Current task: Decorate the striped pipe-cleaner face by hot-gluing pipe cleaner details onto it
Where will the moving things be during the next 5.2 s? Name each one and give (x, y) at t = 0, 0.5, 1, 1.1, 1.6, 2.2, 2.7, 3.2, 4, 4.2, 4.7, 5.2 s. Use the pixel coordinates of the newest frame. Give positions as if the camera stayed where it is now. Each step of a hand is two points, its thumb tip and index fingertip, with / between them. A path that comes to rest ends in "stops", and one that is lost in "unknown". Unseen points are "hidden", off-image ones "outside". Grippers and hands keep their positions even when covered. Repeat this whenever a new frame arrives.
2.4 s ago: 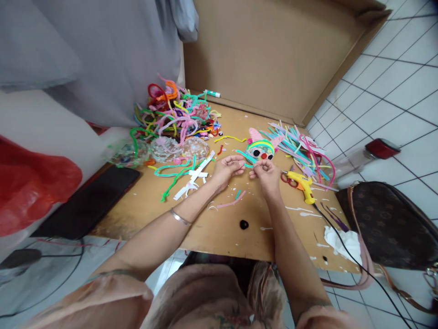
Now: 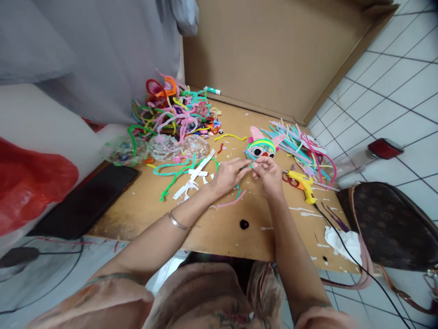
teal pipe cleaner: (245, 168) (251, 165) (251, 161) (253, 155) (257, 144) (257, 147) (257, 148) (254, 147) (255, 146) (254, 149) stops
left hand: (251, 171)/(254, 166) (249, 167)/(249, 167) (246, 160)/(247, 161) (245, 157)/(245, 157) (249, 151)/(249, 151) (251, 152)/(251, 151) (251, 152)/(253, 149) (248, 150)/(248, 150) (249, 151)/(250, 148) (247, 151)/(253, 152) (247, 153)/(253, 155) (248, 155)/(252, 156)
right hand: (252, 162)/(258, 162) (254, 162)/(260, 162) (259, 158)/(262, 161) (263, 157)/(266, 160) (266, 150)/(264, 143) (260, 155)/(259, 149) (258, 155)/(258, 149) (258, 154)/(258, 149) (252, 151)/(254, 157) (252, 152)/(255, 157) (256, 153)/(258, 157) (256, 153)/(258, 158)

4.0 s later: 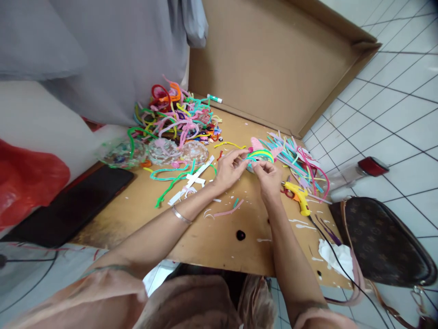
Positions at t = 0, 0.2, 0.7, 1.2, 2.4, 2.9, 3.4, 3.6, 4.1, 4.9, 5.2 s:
teal pipe cleaner: (254, 156) (254, 159) (254, 160) (254, 160) (256, 155) (255, 154) (256, 154) (255, 154) (252, 155) (253, 171) (247, 185)
left hand: (248, 160)/(250, 157) (247, 160)/(252, 161) (246, 163)/(252, 164) (246, 164)/(251, 165) (248, 160)/(246, 161) (247, 157)/(250, 159) (250, 158)/(252, 159) (250, 158)/(252, 159) (243, 153)/(244, 155) (246, 171)/(245, 175) (248, 176)/(248, 178)
right hand: (252, 161)/(253, 167) (252, 162)/(253, 167) (255, 163)/(257, 167) (255, 163)/(256, 168) (264, 161)/(262, 159) (257, 166)/(258, 154) (255, 165)/(256, 155) (255, 164)/(256, 155) (255, 164)/(257, 156) (257, 174)/(256, 178) (252, 176)/(252, 180)

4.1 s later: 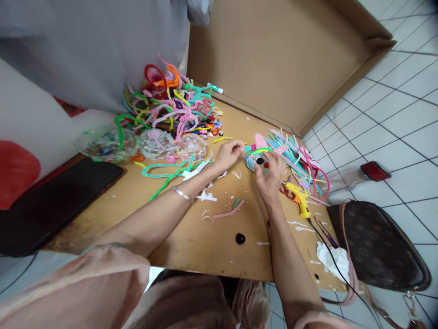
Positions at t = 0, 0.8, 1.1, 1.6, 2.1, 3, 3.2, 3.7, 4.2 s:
teal pipe cleaner: (255, 153) (259, 172) (251, 185) (250, 175) (259, 171) (251, 174) (245, 182) (245, 177) (251, 176)
left hand: (244, 150)/(245, 152) (248, 170)/(246, 174) (249, 175)/(249, 177) (247, 167)/(241, 166) (249, 170)/(245, 172) (253, 172)/(246, 169) (253, 173)/(246, 175) (248, 172)/(240, 179) (245, 171)/(240, 174)
right hand: (257, 163)/(260, 154) (259, 174)/(258, 178) (254, 175)/(253, 179) (250, 177)/(252, 170) (254, 174)/(252, 183) (249, 182)/(242, 184) (244, 183)/(238, 183) (241, 186)/(236, 185) (245, 186)/(240, 183)

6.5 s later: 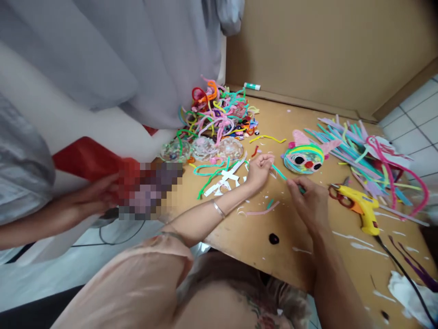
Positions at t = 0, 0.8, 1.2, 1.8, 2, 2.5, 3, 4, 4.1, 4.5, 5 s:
teal pipe cleaner: (281, 175) (288, 207) stops
short dark purple pipe cleaner: (413, 262) (413, 262) (398, 249) outside (298, 177) (290, 176) (295, 176) (298, 185) (298, 185) (295, 183) (294, 182)
left hand: (276, 156)/(273, 159) (281, 184)/(284, 184) (284, 187)/(287, 188) (290, 185)/(291, 182) (296, 181)/(295, 179) (292, 174)/(287, 177) (296, 176)/(287, 182) (298, 187)/(290, 193) (297, 187)/(290, 192) (299, 182)/(288, 188) (294, 182)/(287, 187)
right hand: (290, 181)/(289, 190) (341, 217)/(332, 211) (396, 249)/(407, 255) outside/(426, 188) (299, 179)/(299, 184) (284, 181)/(286, 185) (296, 179)/(290, 181) (301, 181)/(300, 184) (301, 181)/(299, 184) (296, 181)/(291, 185) (293, 183)/(289, 184)

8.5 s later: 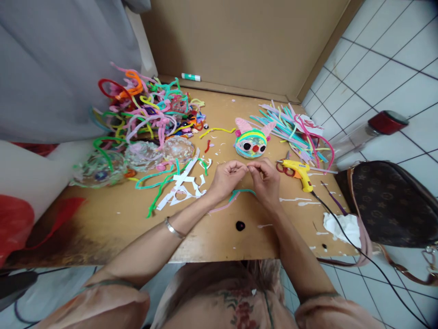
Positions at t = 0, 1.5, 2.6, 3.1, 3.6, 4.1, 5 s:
short dark purple pipe cleaner: (247, 167) (249, 168) (245, 169) hidden hidden hidden (249, 192)
left hand: (248, 168)/(244, 174) (248, 169)/(243, 170) (245, 170)/(242, 174) (246, 170)/(242, 172) (256, 168)/(251, 170) (263, 169)/(257, 172) (260, 162)/(246, 172)
right hand: (250, 165)/(246, 169) (251, 166)/(248, 170) (248, 167)/(246, 174) (256, 161)/(249, 167) (293, 165)/(299, 160) (289, 171)/(305, 173) (281, 165)/(293, 167)

